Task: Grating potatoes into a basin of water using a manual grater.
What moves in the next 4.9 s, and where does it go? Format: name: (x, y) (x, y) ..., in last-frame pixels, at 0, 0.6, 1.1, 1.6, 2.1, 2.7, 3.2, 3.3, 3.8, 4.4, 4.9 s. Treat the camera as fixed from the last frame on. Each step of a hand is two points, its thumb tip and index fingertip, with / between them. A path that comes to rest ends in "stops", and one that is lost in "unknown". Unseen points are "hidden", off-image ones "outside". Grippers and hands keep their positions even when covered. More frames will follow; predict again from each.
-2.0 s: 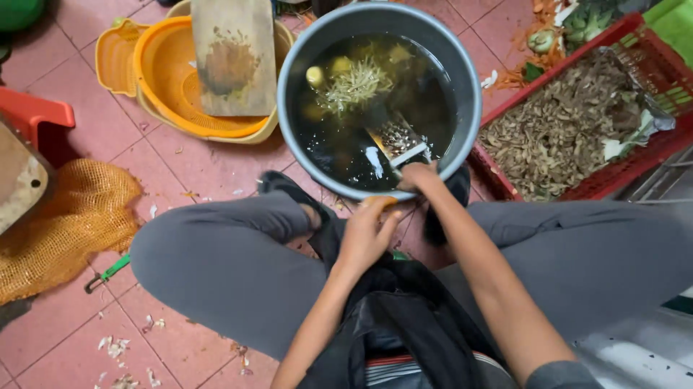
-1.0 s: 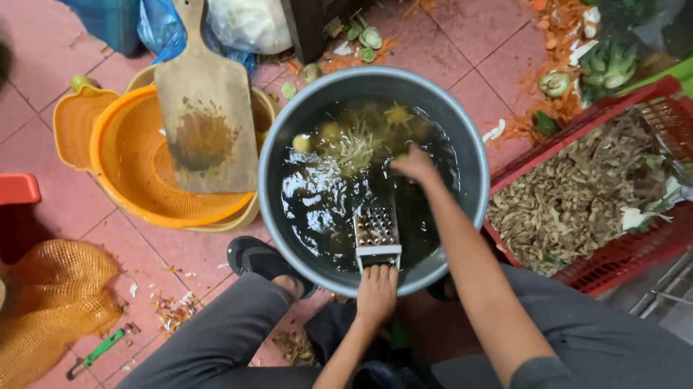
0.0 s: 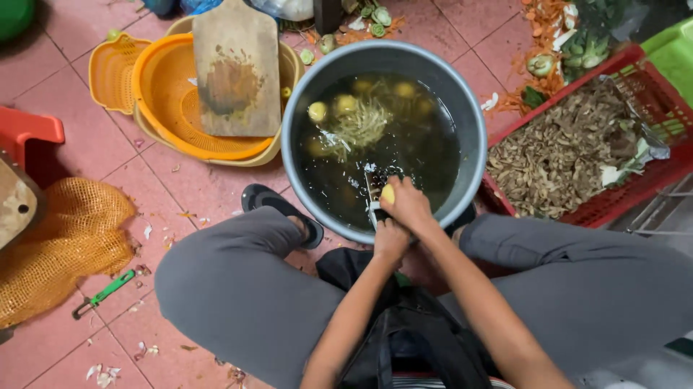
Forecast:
metal grater with white handle: (376, 194) (372, 216) (376, 210) (376, 212) (374, 205) (376, 209) (366, 229) (366, 228) (376, 208) (375, 212) (369, 214)
peeled yellow potato: (389, 194) (375, 179) (379, 182) (364, 165) (377, 213) (372, 141) (362, 195) (360, 188) (374, 162) (376, 178) (378, 193)
left hand: (402, 232)/(400, 228) (398, 256)/(393, 247) (397, 255)/(394, 246) (395, 260)/(392, 247) (394, 266)/(390, 259) (392, 265)/(389, 246) (395, 270)/(391, 259) (393, 266)/(388, 252) (395, 254)/(392, 245) (395, 254)/(391, 242) (398, 258)/(393, 248)
right hand: (382, 195)/(392, 177) (368, 182)/(380, 171) (371, 183)/(385, 168) (361, 160)/(370, 150) (367, 211)/(376, 194) (368, 147)/(381, 133) (355, 195)/(365, 186) (354, 184)/(364, 176) (369, 161)/(383, 154) (367, 166)/(377, 155) (371, 186)/(383, 176)

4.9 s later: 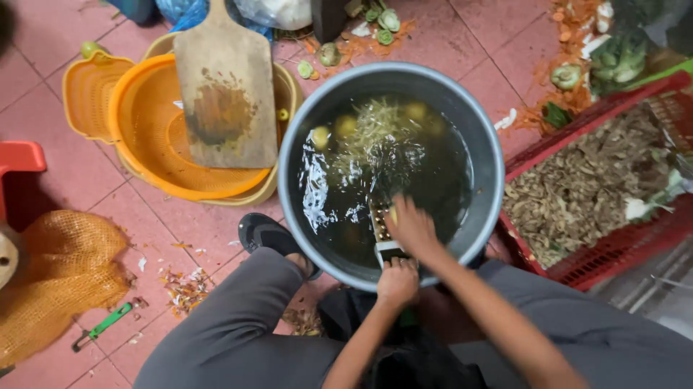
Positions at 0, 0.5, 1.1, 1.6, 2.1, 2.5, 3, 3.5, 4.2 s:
metal grater with white handle: (382, 232) (383, 242) (401, 224) (396, 222) (402, 216) (394, 225) (399, 217) (407, 216) (393, 211)
peeled yellow potato: (393, 215) (400, 188) (407, 159) (404, 162) (402, 165) (393, 194) (407, 180) (419, 167) (409, 218)
left hand: (413, 282)/(408, 271) (415, 284)/(407, 275) (419, 266)/(414, 264) (421, 262)/(415, 254) (419, 266)/(416, 256) (420, 264)/(415, 257) stops
right hand: (386, 208)/(399, 195) (380, 206)/(392, 198) (401, 162)/(418, 147) (390, 178)/(400, 169) (396, 165)/(411, 152) (385, 193)/(396, 184) (386, 161)/(399, 149) (416, 163)/(423, 153) (404, 230)/(408, 204)

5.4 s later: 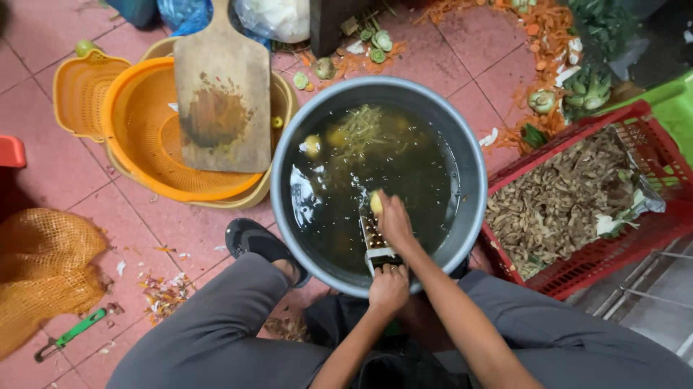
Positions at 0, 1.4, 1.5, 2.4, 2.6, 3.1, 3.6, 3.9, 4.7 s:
peeled yellow potato: (377, 202) (377, 213) (375, 201) (378, 183) (386, 202) (382, 194) (392, 247) (376, 200) (379, 212)
left hand: (402, 280)/(398, 274) (403, 296)/(399, 282) (402, 292)/(398, 278) (401, 282)/(398, 278) (402, 283)/(399, 280) (401, 284)/(397, 279) (406, 295)/(397, 274) (401, 295)/(397, 281) (402, 289)/(396, 279)
right hand: (382, 212)/(381, 189) (381, 227)/(381, 208) (378, 203)/(378, 186) (382, 185)/(384, 174) (392, 211)/(391, 196) (383, 196)/(385, 184) (391, 258)/(393, 241) (379, 203)/(379, 190) (381, 218)/(381, 203)

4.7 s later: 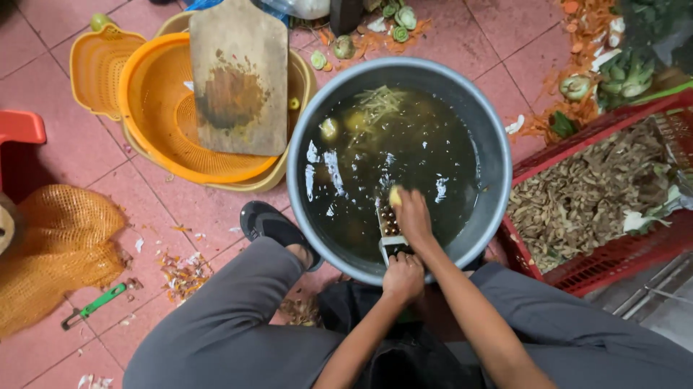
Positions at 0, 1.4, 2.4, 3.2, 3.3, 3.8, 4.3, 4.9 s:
metal grater with white handle: (389, 227) (400, 226) (396, 226) (392, 229) (390, 230) (396, 230) (401, 234) (396, 233)
peeled yellow potato: (395, 197) (393, 183) hidden (407, 218) (402, 192) (409, 240) (403, 174) (403, 174)
right hand: (397, 203)/(398, 188) (402, 177)/(401, 171) (399, 165)/(402, 156) (414, 229)/(409, 218) (408, 208)/(403, 198) (414, 244)/(413, 236) (409, 185)/(407, 179) (402, 180)/(400, 172)

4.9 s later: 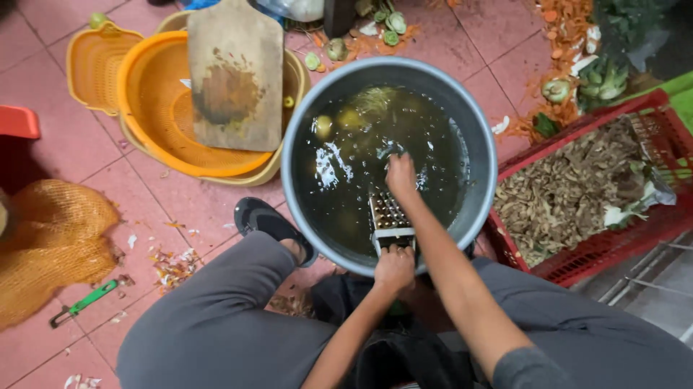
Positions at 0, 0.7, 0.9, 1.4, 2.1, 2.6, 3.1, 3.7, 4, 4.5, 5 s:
peeled yellow potato: (396, 160) (395, 160) (395, 159) (388, 190) (396, 215) (396, 211) (396, 207) (393, 162) (406, 232) (395, 214) (386, 188)
left hand: (409, 264)/(405, 256) (408, 266)/(405, 256) (409, 262)/(406, 257) (409, 277)/(406, 263) (415, 271)/(408, 257) (411, 271)/(409, 260) (411, 278)/(405, 264) (410, 272)/(407, 262) (412, 269)/(408, 260) (409, 277)/(405, 267) (408, 276)/(405, 261)
right hand: (395, 167)/(393, 159) (390, 172)/(390, 166) (397, 166)/(398, 164) (391, 195)/(391, 188) (403, 227)/(399, 218) (396, 161)/(398, 159) (405, 219)/(400, 207) (398, 166)/(399, 163) (412, 240)/(409, 227) (405, 223)/(399, 211) (393, 197)/(386, 185)

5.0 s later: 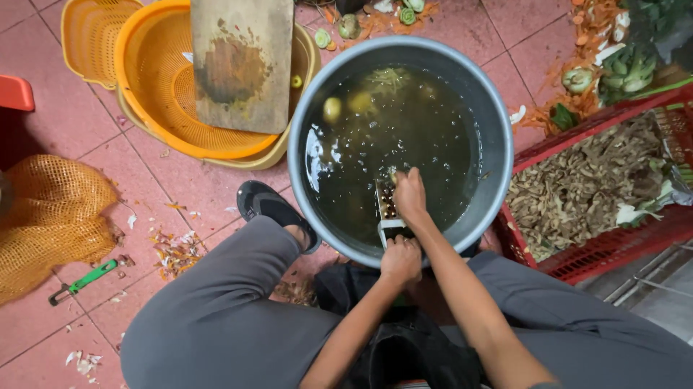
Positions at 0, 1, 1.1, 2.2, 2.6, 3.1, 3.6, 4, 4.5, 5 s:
metal grater with white handle: (388, 209) (389, 208) (390, 207) (396, 210) (396, 208) (392, 211) (397, 209) (403, 212) (393, 210) (404, 209)
peeled yellow potato: (395, 177) (398, 176) (399, 177) (412, 210) (404, 210) (409, 208) (413, 206) (409, 197) (403, 186) (404, 165)
left hand: (412, 267)/(409, 251) (416, 259)/(411, 250) (416, 262)/(411, 250) (416, 257)/(411, 252) (416, 267)/(413, 251) (415, 268)/(411, 255) (419, 257)/(414, 253) (419, 262)/(416, 255) (419, 265)/(416, 255) (420, 253)/(416, 248)
right hand: (402, 187)/(395, 174) (402, 182)/(399, 173) (403, 182)/(399, 172) (416, 217)/(414, 210) (410, 223)/(405, 210) (404, 183)/(397, 171) (420, 215)/(412, 207) (412, 156)/(407, 151) (408, 206)/(401, 191) (415, 170)/(408, 165)

